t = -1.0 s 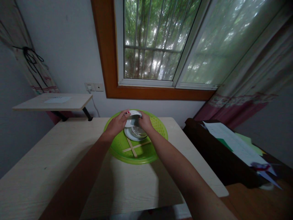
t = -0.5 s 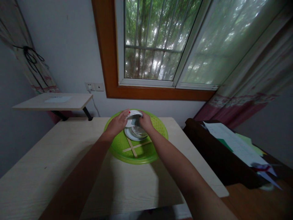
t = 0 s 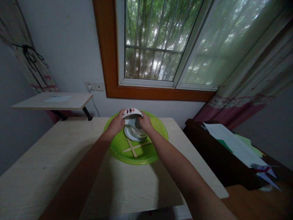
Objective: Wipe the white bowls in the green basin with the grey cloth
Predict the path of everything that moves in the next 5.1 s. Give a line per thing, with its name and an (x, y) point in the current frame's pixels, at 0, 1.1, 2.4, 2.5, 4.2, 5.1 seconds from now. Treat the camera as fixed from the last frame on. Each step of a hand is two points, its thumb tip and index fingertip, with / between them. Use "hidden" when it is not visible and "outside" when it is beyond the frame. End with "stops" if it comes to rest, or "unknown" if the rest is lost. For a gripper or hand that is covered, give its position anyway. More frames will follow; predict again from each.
left hand: (123, 120)/(126, 110) (123, 119)/(124, 112) (122, 120)/(127, 110) (122, 121)/(127, 110) (130, 122)/(124, 113) (123, 118)/(123, 109)

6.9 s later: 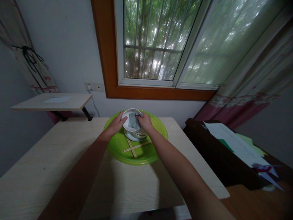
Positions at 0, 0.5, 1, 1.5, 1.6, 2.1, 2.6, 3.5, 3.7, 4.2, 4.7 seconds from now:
left hand: (126, 117)/(128, 114) (124, 121)/(126, 112) (123, 122)/(127, 113) (125, 122)/(126, 111) (123, 122)/(126, 111) (123, 119)/(126, 109) (123, 120)/(124, 109) (124, 120)/(124, 109) (122, 121)/(125, 109) (124, 122)/(129, 111) (125, 121)/(126, 109)

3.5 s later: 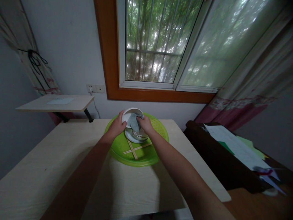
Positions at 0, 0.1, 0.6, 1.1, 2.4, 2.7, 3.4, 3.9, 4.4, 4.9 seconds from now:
white bowl with red pattern: (132, 118) (132, 119) (133, 121) (133, 120) (132, 120) (132, 124) (134, 120) (133, 122) (133, 124) (133, 121)

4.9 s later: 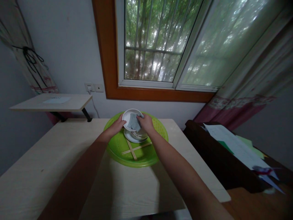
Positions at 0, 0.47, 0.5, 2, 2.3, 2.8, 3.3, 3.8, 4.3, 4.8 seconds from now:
left hand: (126, 121)/(128, 114) (124, 123)/(130, 116) (125, 123)/(130, 116) (127, 118)/(127, 116) (123, 115)/(123, 116) (122, 114)/(121, 114) (124, 116)/(125, 116) (128, 120)/(128, 119) (125, 118)/(127, 118) (122, 115)/(123, 115)

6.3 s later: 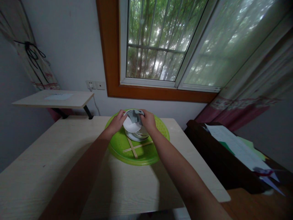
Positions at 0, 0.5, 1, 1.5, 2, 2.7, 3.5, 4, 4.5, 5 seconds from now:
grey cloth: (135, 117) (133, 121) (134, 121) (133, 122) (133, 125) (132, 125) (131, 121) (134, 119) stops
right hand: (140, 115)/(137, 111) (136, 120)/(136, 117) (137, 117)/(136, 117) (136, 119)/(136, 117) (133, 121)/(139, 109) (133, 123)/(139, 105) (135, 120)/(141, 109) (137, 114)/(144, 111) (137, 112)/(140, 116) (136, 117)/(137, 119)

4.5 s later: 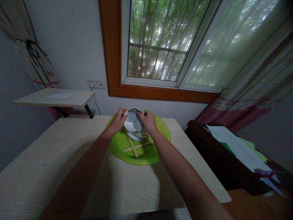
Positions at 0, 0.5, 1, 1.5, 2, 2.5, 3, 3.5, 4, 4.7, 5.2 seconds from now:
grey cloth: (135, 120) (135, 120) (136, 119) (135, 120) (136, 119) (135, 118) (135, 119) (139, 115) (135, 119) (138, 115) (135, 119)
left hand: (127, 115)/(127, 112) (127, 115)/(128, 112) (128, 118)/(129, 114) (128, 118)/(130, 113) (127, 117)/(128, 111) (127, 117)/(129, 112) (130, 119)/(132, 115) (131, 119)/(131, 109) (129, 119)/(134, 113) (130, 117)/(130, 110) (129, 116)/(131, 115)

